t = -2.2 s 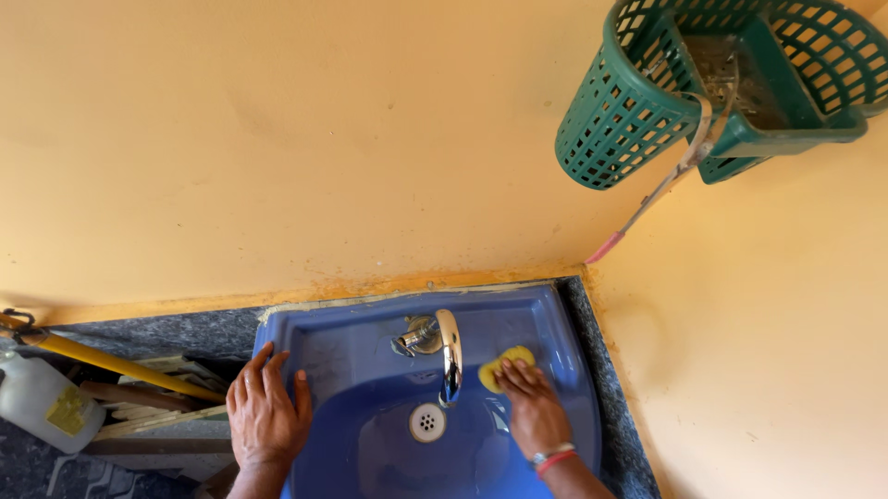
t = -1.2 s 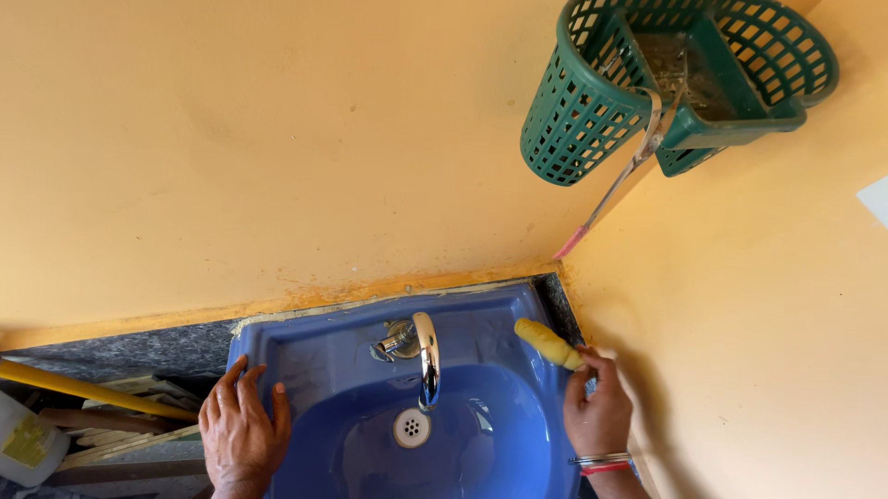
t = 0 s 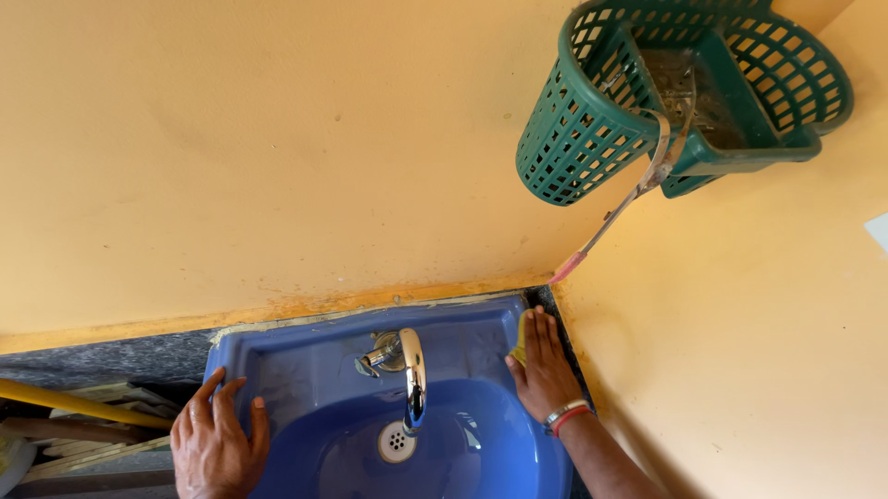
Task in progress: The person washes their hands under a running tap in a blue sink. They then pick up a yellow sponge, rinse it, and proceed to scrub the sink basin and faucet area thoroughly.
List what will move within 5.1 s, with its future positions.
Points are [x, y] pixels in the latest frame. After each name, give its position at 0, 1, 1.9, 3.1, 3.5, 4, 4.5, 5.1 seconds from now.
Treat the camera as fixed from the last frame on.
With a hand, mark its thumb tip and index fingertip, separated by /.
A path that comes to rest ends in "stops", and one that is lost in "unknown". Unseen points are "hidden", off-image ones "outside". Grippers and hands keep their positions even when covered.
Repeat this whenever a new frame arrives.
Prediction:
yellow sponge: [524, 338] [525, 372] [474, 347] [565, 449] [564, 442] [576, 460] [582, 464] [578, 449]
left hand: [257, 402]/[235, 381] [252, 407]/[232, 386] [255, 403]/[232, 383] [258, 408]/[237, 388] [260, 407]/[246, 386] [268, 413]/[253, 389] [271, 415]/[258, 385] [275, 418]/[262, 385]
right hand: [509, 356]/[531, 313] [519, 394]/[508, 359] [461, 367]/[464, 335] [558, 469]/[559, 426] [564, 469]/[561, 425] [567, 469]/[574, 432] [576, 483]/[580, 439] [566, 476]/[564, 437]

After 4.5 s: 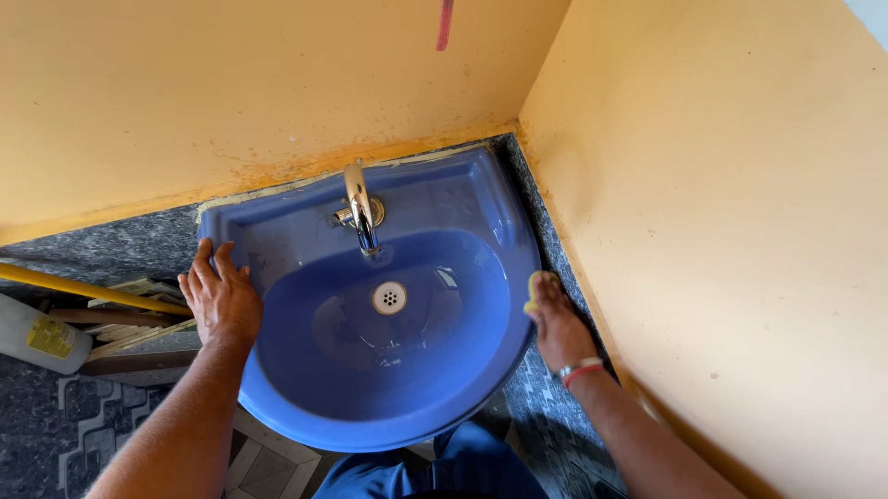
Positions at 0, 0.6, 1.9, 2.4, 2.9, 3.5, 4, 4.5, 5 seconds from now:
yellow sponge: [538, 291] [534, 278] [442, 383] [425, 418] [369, 436] [285, 392] [289, 446] [301, 435] [209, 355]
left hand: [242, 267]/[224, 242] [245, 268]/[227, 240] [197, 412]/[172, 396] [237, 429]/[183, 400] [211, 432]/[216, 408] [223, 433]/[236, 413] [265, 454]/[253, 431] [196, 480]/[202, 457] outside/[182, 478]
right hand: [534, 307]/[537, 269] [524, 302]/[519, 268] [456, 396]/[425, 398] [457, 422]/[417, 438] [419, 425]/[365, 453] [291, 364]/[275, 369] [347, 439]/[323, 401] [340, 466]/[297, 449] [238, 382]/[198, 363]

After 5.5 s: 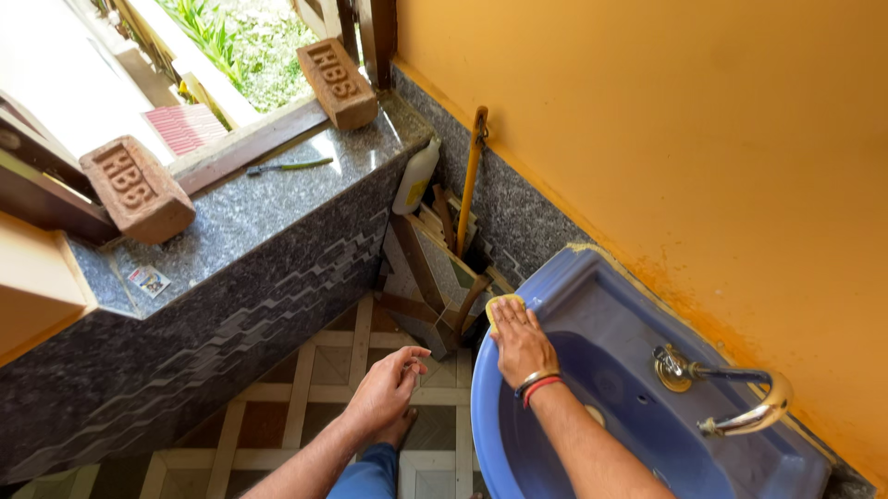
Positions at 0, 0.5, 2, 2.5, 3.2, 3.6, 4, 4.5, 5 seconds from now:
yellow sponge: [504, 312] [477, 380] [565, 259] [581, 281] [566, 279] [514, 322] [485, 357] [571, 317] [590, 292]
left hand: [416, 366]/[425, 351] [425, 369]/[434, 353] [493, 385]/[487, 314] [496, 389]/[488, 313] [492, 361]/[490, 316] [486, 299]/[477, 281] [486, 287]/[480, 280] [527, 309]/[528, 294] [525, 317]/[529, 297]
right hand: [495, 333]/[497, 302] [486, 410]/[477, 375] [549, 273]/[568, 250] [569, 289]/[590, 275] [549, 294]/[559, 267] [526, 355]/[508, 319] [503, 387]/[482, 352] [555, 332]/[571, 308] [574, 304]/[588, 291]

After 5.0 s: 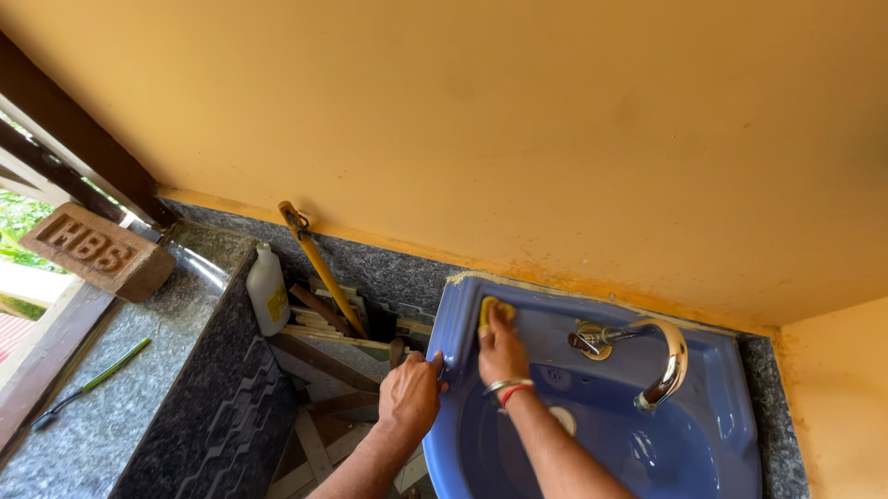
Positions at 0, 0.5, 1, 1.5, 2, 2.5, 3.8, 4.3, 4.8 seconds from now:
yellow sponge: [494, 313] [484, 309] [437, 376] [435, 338] [447, 395] [489, 336] [532, 334] [485, 335] [518, 335]
left hand: [442, 385]/[438, 358] [440, 387]/[432, 363] [411, 367]/[411, 342] [411, 352]/[408, 339] [435, 352]/[430, 339] [457, 345]/[451, 320] [453, 349]/[436, 322] [453, 351]/[437, 328] [451, 349]/[436, 333]
right hand: [485, 334]/[492, 311] [475, 321]/[492, 298] [463, 411]/[431, 375] [447, 358]/[429, 334] [462, 425]/[444, 386] [483, 386]/[479, 337] [523, 364]/[531, 333] [477, 378]/[478, 337] [510, 376]/[512, 336]

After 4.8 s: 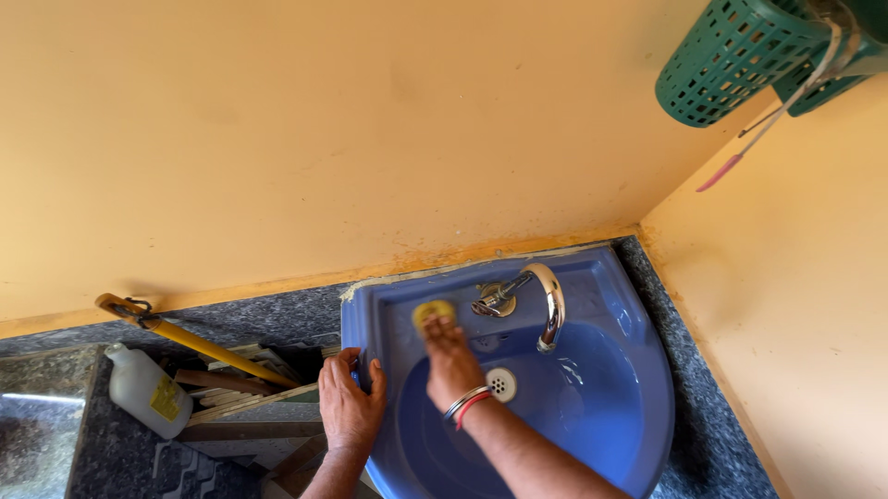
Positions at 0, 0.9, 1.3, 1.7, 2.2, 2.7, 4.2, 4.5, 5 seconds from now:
yellow sponge: [434, 319] [428, 329] [424, 315] [379, 452] [355, 421] [523, 454] [606, 319] [607, 328] [603, 308]
left hand: [373, 362]/[353, 353] [376, 362]/[355, 353] [374, 361]/[350, 345] [358, 351]/[343, 339] [313, 384]/[302, 367] [383, 397]/[350, 372] [448, 370]/[433, 346] [513, 355]/[504, 336] [553, 350]/[539, 319]
right hand: [441, 360]/[429, 322] [451, 358]/[429, 330] [430, 350]/[416, 314] [401, 467]/[376, 434] [392, 453]/[351, 436] [545, 452]/[526, 435] [612, 311]/[593, 285] [612, 320]/[593, 295] [604, 304]/[591, 280]

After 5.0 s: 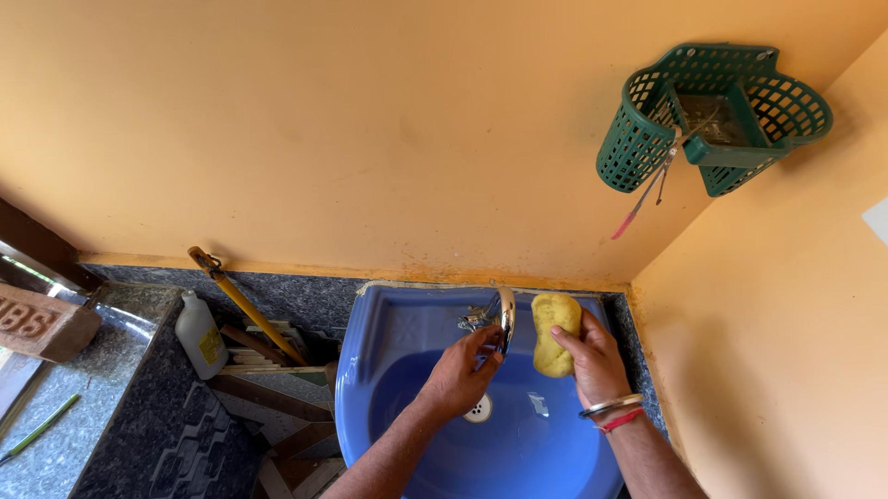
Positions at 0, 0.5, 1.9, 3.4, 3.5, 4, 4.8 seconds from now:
yellow sponge: [555, 334] [549, 338] [497, 419] [374, 387] [371, 387] [351, 406] [355, 310]
left hand: [499, 355]/[498, 330] [461, 350]/[462, 334] [380, 397]/[354, 360] [297, 379]/[310, 375] [303, 376]/[316, 373] [322, 382]/[336, 384] [298, 376]/[320, 373]
right hand: [555, 329]/[552, 308] [550, 331]/[547, 313] [494, 409]/[502, 393] [359, 414]/[353, 410] [354, 426]/[344, 416] [353, 434]/[343, 409] [351, 324]/[352, 319]

